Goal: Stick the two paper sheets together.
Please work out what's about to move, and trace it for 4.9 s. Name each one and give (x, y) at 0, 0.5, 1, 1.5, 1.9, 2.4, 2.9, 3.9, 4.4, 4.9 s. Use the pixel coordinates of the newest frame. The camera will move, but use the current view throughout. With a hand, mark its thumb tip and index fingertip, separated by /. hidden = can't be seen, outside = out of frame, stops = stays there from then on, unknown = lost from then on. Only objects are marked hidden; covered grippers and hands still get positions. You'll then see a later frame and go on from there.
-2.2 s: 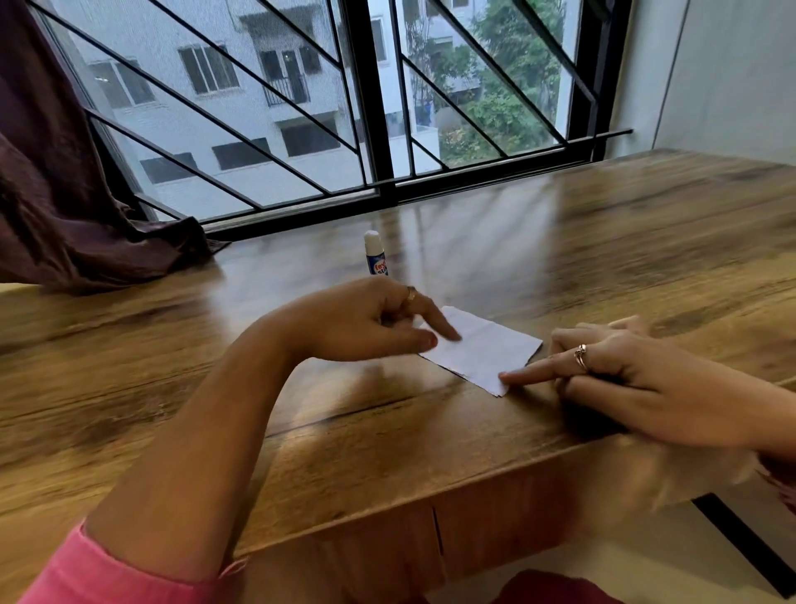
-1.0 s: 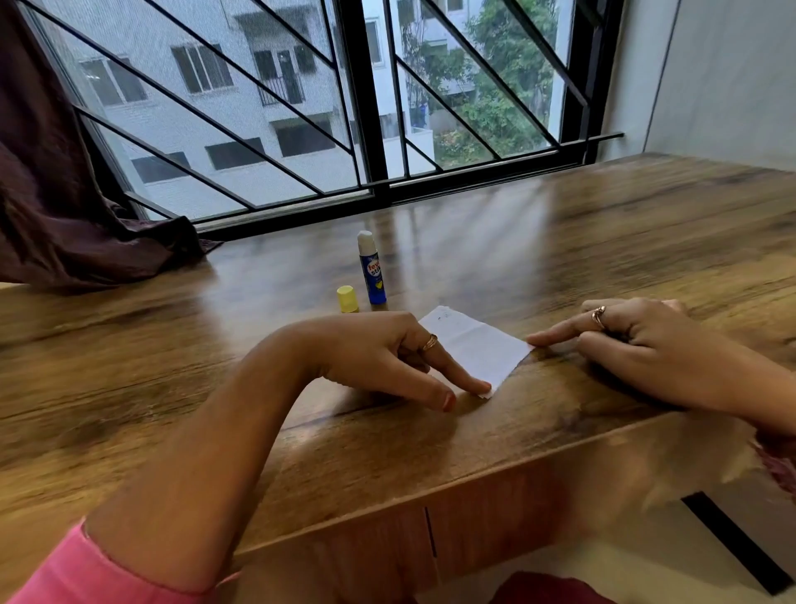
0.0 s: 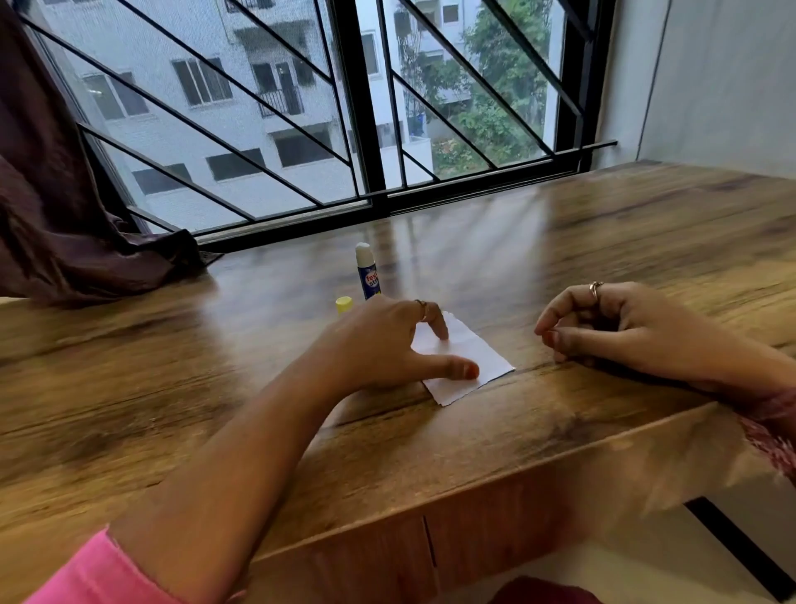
white paper sheets stuck together: (463, 355) (444, 362) (449, 354) (449, 355) (448, 357) (447, 356) (451, 348) (452, 359) stops
left hand: (476, 367)/(444, 336) (443, 373)/(462, 347) (447, 389)/(461, 382) (449, 404)/(472, 393) (448, 406)/(471, 395) (451, 406)/(473, 397) (411, 379)/(422, 377) (441, 350)/(436, 337) (466, 374)/(437, 340) (467, 379)/(436, 339)
right hand: (553, 339)/(534, 333) (527, 367)/(479, 367) (510, 373)/(458, 380) (509, 375)/(457, 383) (516, 338)/(463, 342) (516, 319)/(466, 324) (534, 343)/(511, 350) (517, 367)/(467, 383) (521, 367)/(466, 373) (516, 375)/(460, 380)

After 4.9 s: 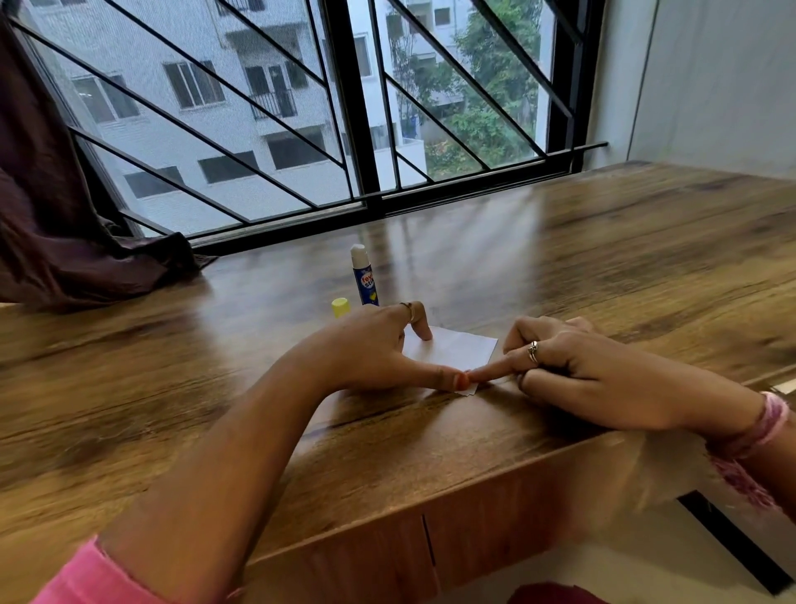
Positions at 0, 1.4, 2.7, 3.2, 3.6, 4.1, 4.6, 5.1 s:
left hand: (463, 378)/(432, 339) (452, 357)/(430, 337) (465, 381)/(434, 342) (453, 379)/(441, 331) (410, 358)/(417, 323) (470, 365)/(435, 349) (477, 383)/(429, 356) (477, 382)/(428, 357)
right hand: (512, 373)/(457, 379) (499, 398)/(458, 393) (499, 357)/(463, 346) (508, 348)/(486, 364) (511, 395)/(461, 386) (518, 375)/(462, 371) (511, 364)/(482, 389) (497, 318)/(462, 328)

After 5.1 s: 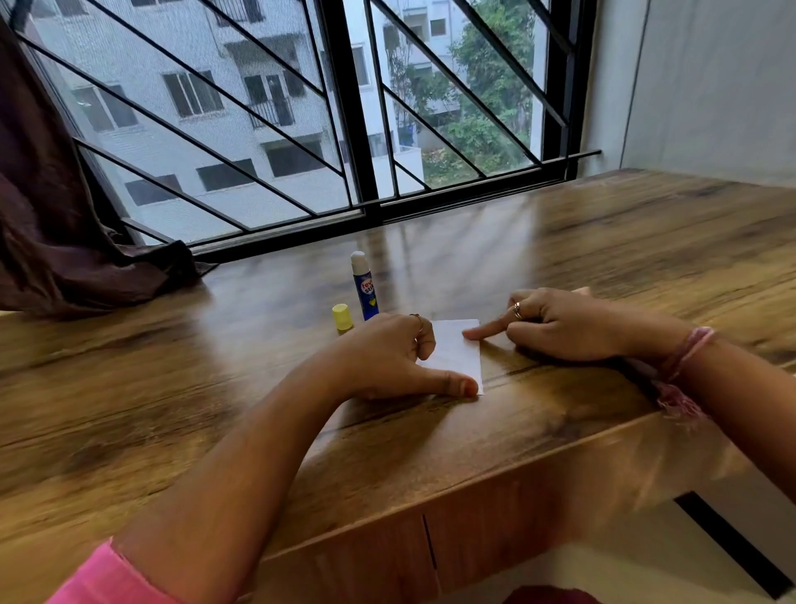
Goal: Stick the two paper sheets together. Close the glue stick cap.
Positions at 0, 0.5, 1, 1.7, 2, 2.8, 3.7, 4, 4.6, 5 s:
white paper sheets stuck together: (449, 355) (451, 350) (441, 353) (444, 319) (445, 318) (443, 332) stops
blue glue stick: (366, 288) (366, 288) (366, 288) (366, 288) (366, 288) (364, 285) (378, 256) (381, 265) (386, 266) (391, 271)
left hand: (475, 385)/(427, 361) (475, 386)/(423, 356) (407, 359)/(367, 354) (331, 321)/(303, 332) (338, 319)/(310, 326) (377, 298)/(361, 278) (374, 269)/(388, 255) (376, 273)/(390, 262) (382, 272)/(393, 258) (391, 274)/(401, 261)
right hand: (494, 322)/(460, 332) (503, 309)/(473, 306) (486, 348)/(449, 350) (485, 336)/(453, 312) (476, 318)/(451, 291) (412, 287)/(403, 291) (385, 297)/(372, 308) (380, 313)/(378, 320) (378, 316)/(377, 316) (377, 323)/(380, 320)

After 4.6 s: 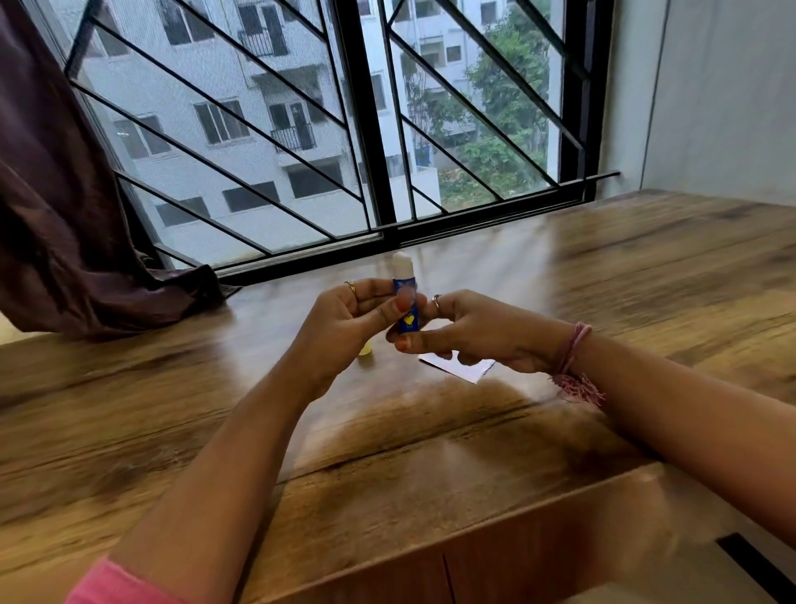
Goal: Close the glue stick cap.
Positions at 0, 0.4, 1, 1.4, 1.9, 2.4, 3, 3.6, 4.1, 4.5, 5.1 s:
right hand: (396, 344)/(395, 343) (395, 351)/(398, 348) (398, 347)/(395, 343) (390, 351)/(400, 336) (394, 348)/(413, 339) (399, 346)/(408, 339) (395, 349)/(411, 342) (391, 344)/(405, 334) (386, 347)/(415, 338) (398, 352)/(406, 342) (396, 349)/(398, 338)

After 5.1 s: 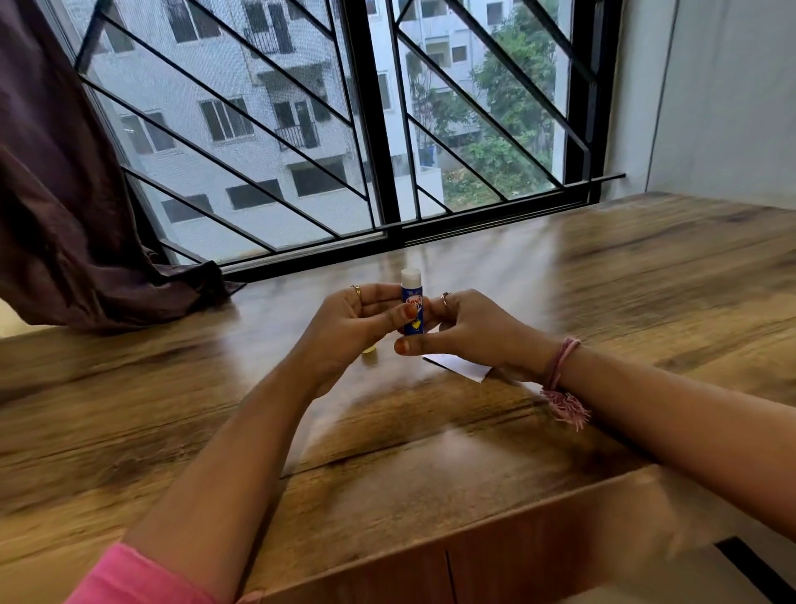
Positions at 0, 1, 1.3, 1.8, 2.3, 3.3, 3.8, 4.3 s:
blue glue stick: (412, 305) (401, 315) (399, 313) (400, 290) (403, 306) (413, 313) (400, 302) (371, 321)
yellow glue stick cap: (369, 349) (365, 279) (376, 277) (388, 263) (395, 269) (409, 275) (392, 266) (365, 292)
left hand: (410, 312)/(413, 295) (356, 280)/(358, 269) (369, 282)/(374, 272) (418, 308)/(390, 252) (414, 314)/(393, 249) (425, 325)/(407, 257) (408, 316)/(402, 294) (384, 329)/(370, 311)
right hand: (400, 347)/(403, 336) (399, 355)/(402, 342) (399, 349)/(400, 338) (402, 327)/(412, 300) (402, 360)/(411, 229) (421, 353)/(399, 252) (426, 343)/(408, 242) (479, 331)/(449, 343)

